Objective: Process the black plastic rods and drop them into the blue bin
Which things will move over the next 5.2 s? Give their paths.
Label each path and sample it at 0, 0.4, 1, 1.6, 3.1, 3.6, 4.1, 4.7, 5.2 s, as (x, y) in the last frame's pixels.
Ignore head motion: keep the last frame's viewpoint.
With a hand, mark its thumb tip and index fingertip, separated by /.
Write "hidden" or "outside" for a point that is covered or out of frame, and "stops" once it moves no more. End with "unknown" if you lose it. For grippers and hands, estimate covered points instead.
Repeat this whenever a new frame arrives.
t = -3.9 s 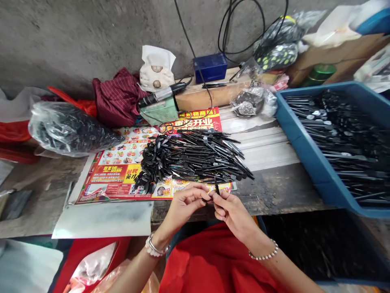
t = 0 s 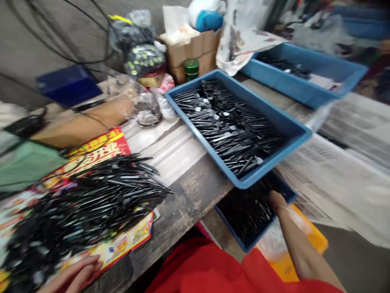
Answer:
black plastic rod: hidden hidden hidden (152, 167) (186, 224) (187, 224) (193, 225) (163, 265) (146, 284)

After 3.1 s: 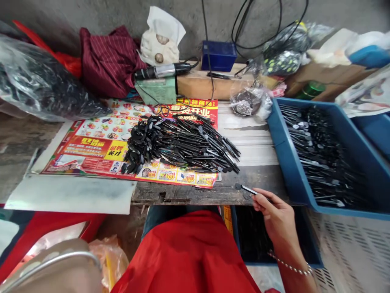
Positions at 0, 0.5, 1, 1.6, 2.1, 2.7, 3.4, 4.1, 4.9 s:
black plastic rod: (251, 191) (249, 192) (249, 197) (223, 202) (218, 201) (218, 200) (204, 189) stops
right hand: (255, 195)/(255, 189) (252, 195)/(253, 190) (252, 206)/(254, 197) (227, 195)/(224, 194) (217, 189)/(211, 191) (217, 195)/(209, 192) (202, 190)/(199, 195) (199, 188)/(196, 188) (202, 188)/(200, 196)

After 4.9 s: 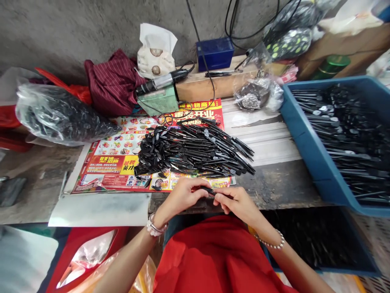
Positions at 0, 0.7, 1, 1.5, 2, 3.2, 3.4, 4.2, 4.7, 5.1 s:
black plastic rod: (217, 194) (216, 192) (214, 189) (212, 189) (219, 180) hidden hidden hidden hidden hidden
black plastic rod: hidden hidden hidden hidden hidden hidden hidden (243, 152) (260, 158) (240, 201)
left hand: (206, 192)/(212, 190) (205, 190)/(210, 189) (205, 187)/(210, 183) (207, 188)/(210, 188) (205, 179)/(209, 174) (189, 179)/(190, 178) (186, 180)/(189, 179) (142, 185)/(148, 183) (148, 182)/(152, 180) (147, 178)/(149, 171)
right hand: (214, 196)/(213, 203) (214, 193)/(216, 206) (217, 191)/(209, 189) (221, 195)/(210, 187) (225, 185)/(217, 180) unknown

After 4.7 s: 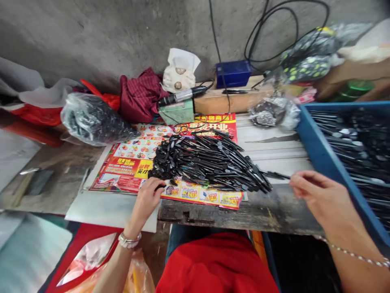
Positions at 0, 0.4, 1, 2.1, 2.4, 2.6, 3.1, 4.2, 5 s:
black plastic rod: (279, 176) (256, 219) (236, 227) (241, 216) (243, 221) (241, 219) (237, 215) (228, 208) hidden
small black plastic clip: hidden hidden (227, 218) hidden hidden (225, 207) (227, 206) (219, 206) hidden
left hand: (163, 186)/(166, 185) (163, 182)/(165, 176) (231, 220)/(230, 214) (232, 215)/(235, 214) (236, 222)/(237, 219) (230, 211)/(227, 207) (225, 206)/(233, 206) (216, 205)/(222, 204) (218, 220)/(224, 213)
right hand: (287, 179)/(293, 180) (263, 214)/(255, 213) (229, 219)/(224, 218) (233, 212)/(230, 218) (234, 216)/(231, 221) (237, 212)/(228, 217) (233, 215)/(224, 213) (226, 209)/(229, 221) unknown

